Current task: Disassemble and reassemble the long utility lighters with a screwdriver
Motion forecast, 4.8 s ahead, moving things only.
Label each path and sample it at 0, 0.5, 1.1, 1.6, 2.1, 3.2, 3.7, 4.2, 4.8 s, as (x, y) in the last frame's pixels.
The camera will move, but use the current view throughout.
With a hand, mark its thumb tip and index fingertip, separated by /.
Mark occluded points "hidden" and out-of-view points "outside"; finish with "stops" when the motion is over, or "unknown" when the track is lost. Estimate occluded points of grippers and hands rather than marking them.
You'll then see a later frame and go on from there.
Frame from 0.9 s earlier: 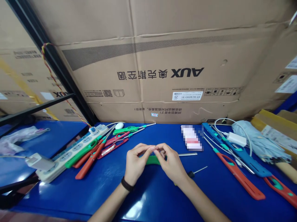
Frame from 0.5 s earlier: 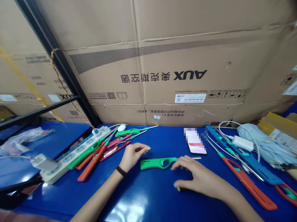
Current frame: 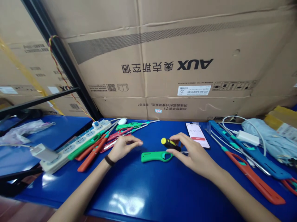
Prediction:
yellow and black screwdriver: (174, 146) (174, 149) (175, 147) (176, 147) (176, 147) (146, 136) (147, 137) (147, 137) (149, 135)
green long utility lighter: (161, 156) (161, 156) (161, 156) (161, 156) (161, 156) (161, 163) stops
left hand: (143, 145)/(142, 146) (147, 153)/(146, 154) (148, 156)/(146, 157) (147, 154)/(146, 156) (148, 158)/(146, 158) (148, 169)/(152, 157) (148, 169)/(150, 159) (148, 170)/(152, 157) (147, 172)/(150, 158)
right hand: (170, 152)/(171, 145) (170, 153)/(171, 145) (172, 151)/(173, 144) (172, 151)/(173, 144) (172, 151)/(173, 144) (146, 140)/(149, 130) (146, 141)/(149, 131) (146, 139)/(150, 130) (148, 137)/(151, 129)

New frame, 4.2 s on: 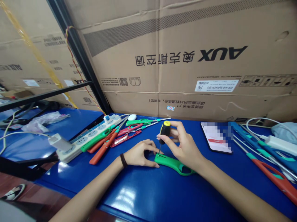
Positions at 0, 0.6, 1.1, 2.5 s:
left hand: (160, 169)/(164, 156) (159, 172)/(162, 156) (159, 172)/(163, 157) (160, 161)/(159, 158)

